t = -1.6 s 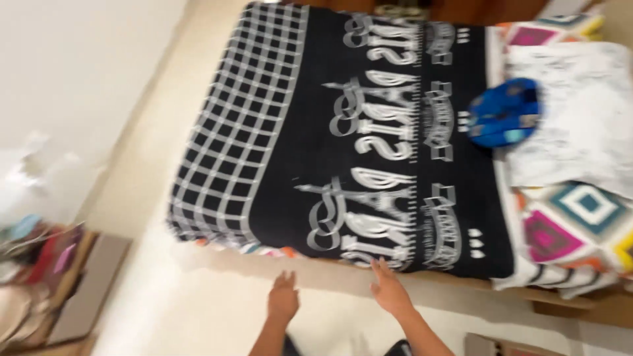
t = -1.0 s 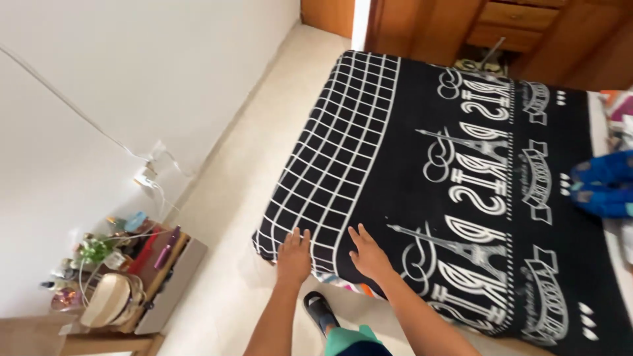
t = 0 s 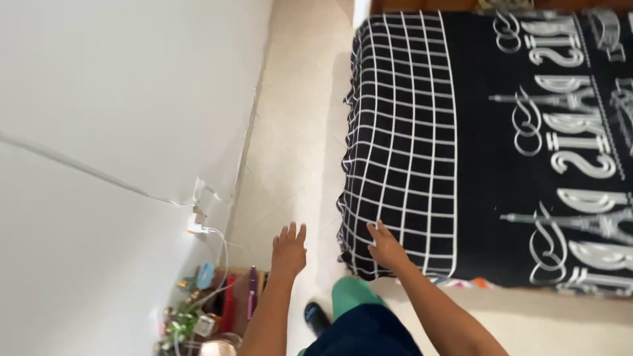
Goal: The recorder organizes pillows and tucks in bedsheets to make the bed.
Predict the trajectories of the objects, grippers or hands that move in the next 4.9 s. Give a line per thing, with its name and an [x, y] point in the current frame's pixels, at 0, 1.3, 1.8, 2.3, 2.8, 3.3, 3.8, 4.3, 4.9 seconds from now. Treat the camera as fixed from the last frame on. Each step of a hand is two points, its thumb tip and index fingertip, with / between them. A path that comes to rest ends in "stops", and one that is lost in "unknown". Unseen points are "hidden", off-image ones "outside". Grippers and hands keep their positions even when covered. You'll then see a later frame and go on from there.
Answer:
black and white Paris blanket: [509, 153] [509, 153] [509, 153] [509, 153] [509, 153] [412, 217] [423, 229] [430, 215] [457, 178]
left hand: [304, 253]/[303, 227] [301, 133]/[318, 129] [298, 160]/[316, 161] [320, 222]/[338, 229] [367, 302]/[380, 312] [384, 334]/[394, 339] [373, 337]/[387, 342] [373, 318]/[386, 321] [361, 206]/[377, 209]
right hand: [372, 250]/[370, 225] [331, 222]/[352, 219] [306, 228]/[326, 234] [332, 267]/[347, 282] [384, 321]/[391, 342] [385, 351]/[380, 351] [383, 347]/[385, 355] [397, 346]/outside [374, 270]/[397, 277]

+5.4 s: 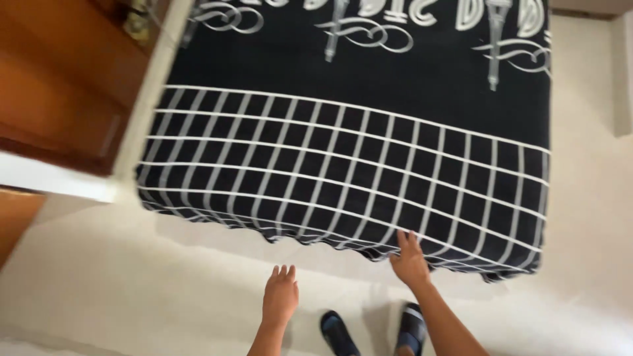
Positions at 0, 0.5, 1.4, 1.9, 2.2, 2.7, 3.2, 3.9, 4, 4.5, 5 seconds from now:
black and white Paris blanket: [351, 99] [351, 99] [351, 99] [215, 130] [200, 141] [178, 145] [165, 141] [144, 144] [150, 143] [220, 132] [189, 134]
left hand: [296, 284]/[293, 268] [232, 228]/[240, 204] [143, 230]/[131, 213] [139, 228]/[142, 227] [128, 229]/[131, 226] [114, 202]/[130, 199] [103, 222]/[112, 216] [135, 210]/[138, 201] [141, 214]/[141, 203] [161, 226]/[171, 229] [123, 228]/[133, 228]
right hand: [393, 255]/[404, 230] [297, 237]/[304, 206] [158, 232]/[172, 234] [158, 220]/[168, 231] [132, 220]/[142, 224] [150, 191]/[164, 170] [150, 190]/[163, 169] [163, 191]/[174, 171] [163, 191]/[175, 171] [155, 187]/[168, 167] [159, 185]/[171, 164]

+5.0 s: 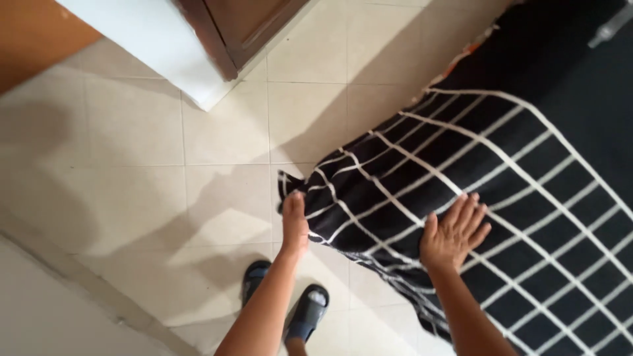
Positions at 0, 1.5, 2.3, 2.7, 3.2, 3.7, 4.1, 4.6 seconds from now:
black and white Paris blanket: [519, 173] outside outside stops
left hand: [300, 197]/[307, 199] [329, 320]/[319, 308] [286, 235]/[289, 229] [346, 304]/[362, 277] outside outside outside outside
right hand: [434, 215]/[468, 198] [404, 335]/[415, 330] outside outside outside outside outside outside

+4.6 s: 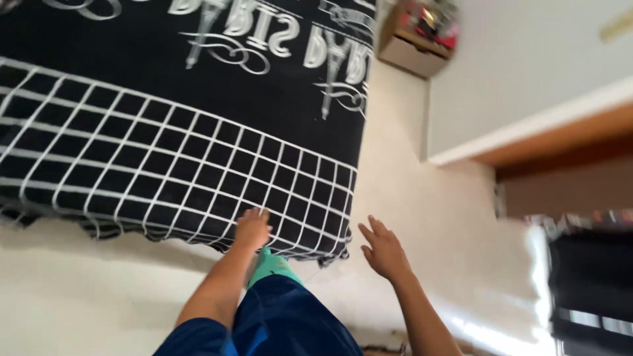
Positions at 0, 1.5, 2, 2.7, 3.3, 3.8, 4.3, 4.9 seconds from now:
black and white Paris blanket: [193, 99] [193, 99] [242, 119] [250, 121] [252, 110] [252, 110] [252, 110] [238, 115]
left hand: [270, 230]/[265, 211] [274, 238]/[269, 238] [270, 228]/[271, 233] [304, 254]/[305, 262] [268, 202]/[251, 199] [295, 214]/[278, 203] [360, 231]/[348, 233] [311, 148]/[310, 156]
right hand: [364, 249]/[361, 226] [279, 223]/[285, 220] [275, 197]/[273, 205] [301, 223]/[297, 225] [280, 176]/[281, 155] [358, 213]/[353, 196] [390, 177]/[385, 164] [343, 130]/[341, 126]

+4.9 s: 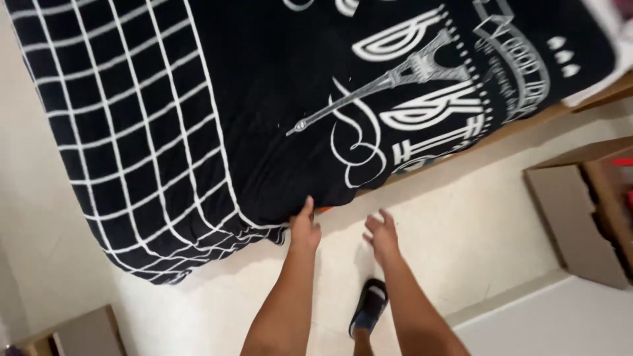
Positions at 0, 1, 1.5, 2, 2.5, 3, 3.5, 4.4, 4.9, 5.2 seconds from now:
black and white Paris blanket: [287, 99] [283, 110] [272, 54] [272, 54] [387, 47] [405, 49] [407, 30] [436, 74] [508, 73] [494, 85]
left hand: [308, 203]/[304, 210] [332, 222]/[328, 233] [346, 242]/[343, 243] [461, 156]/[440, 156] [442, 150]/[445, 156] [436, 174]/[430, 180] [434, 193]/[429, 191] [554, 109]/[553, 119] [630, 113]/[614, 122] [604, 126]/[593, 134]
right hand: [368, 221]/[379, 213] [387, 209]/[388, 216] [441, 249]/[442, 240] [495, 171]/[489, 172] [488, 122]/[470, 119] [493, 153]/[487, 160] [526, 149]/[523, 146] [608, 74]/[580, 90] outside [628, 80]/[622, 84]

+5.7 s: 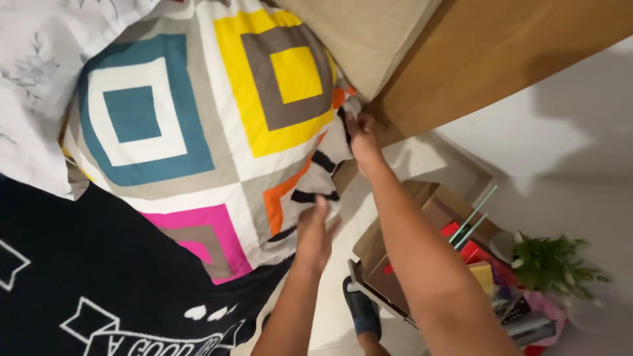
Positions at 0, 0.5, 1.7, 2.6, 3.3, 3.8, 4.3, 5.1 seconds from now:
black and white Paris blanket: [99, 282] [96, 285] outside stops
white floral pillow: [35, 79] [35, 79] [35, 79] outside outside stops
left hand: [322, 202]/[320, 198] [323, 189]/[325, 215] outside [3, 17]/outside [25, 87]/outside [140, 87]/[80, 57] [6, 36]/[72, 38] outside
right hand: [351, 113]/[353, 114] [339, 112]/[350, 108] [343, 285]/[348, 260] outside [162, 82]/[159, 62] outside outside outside

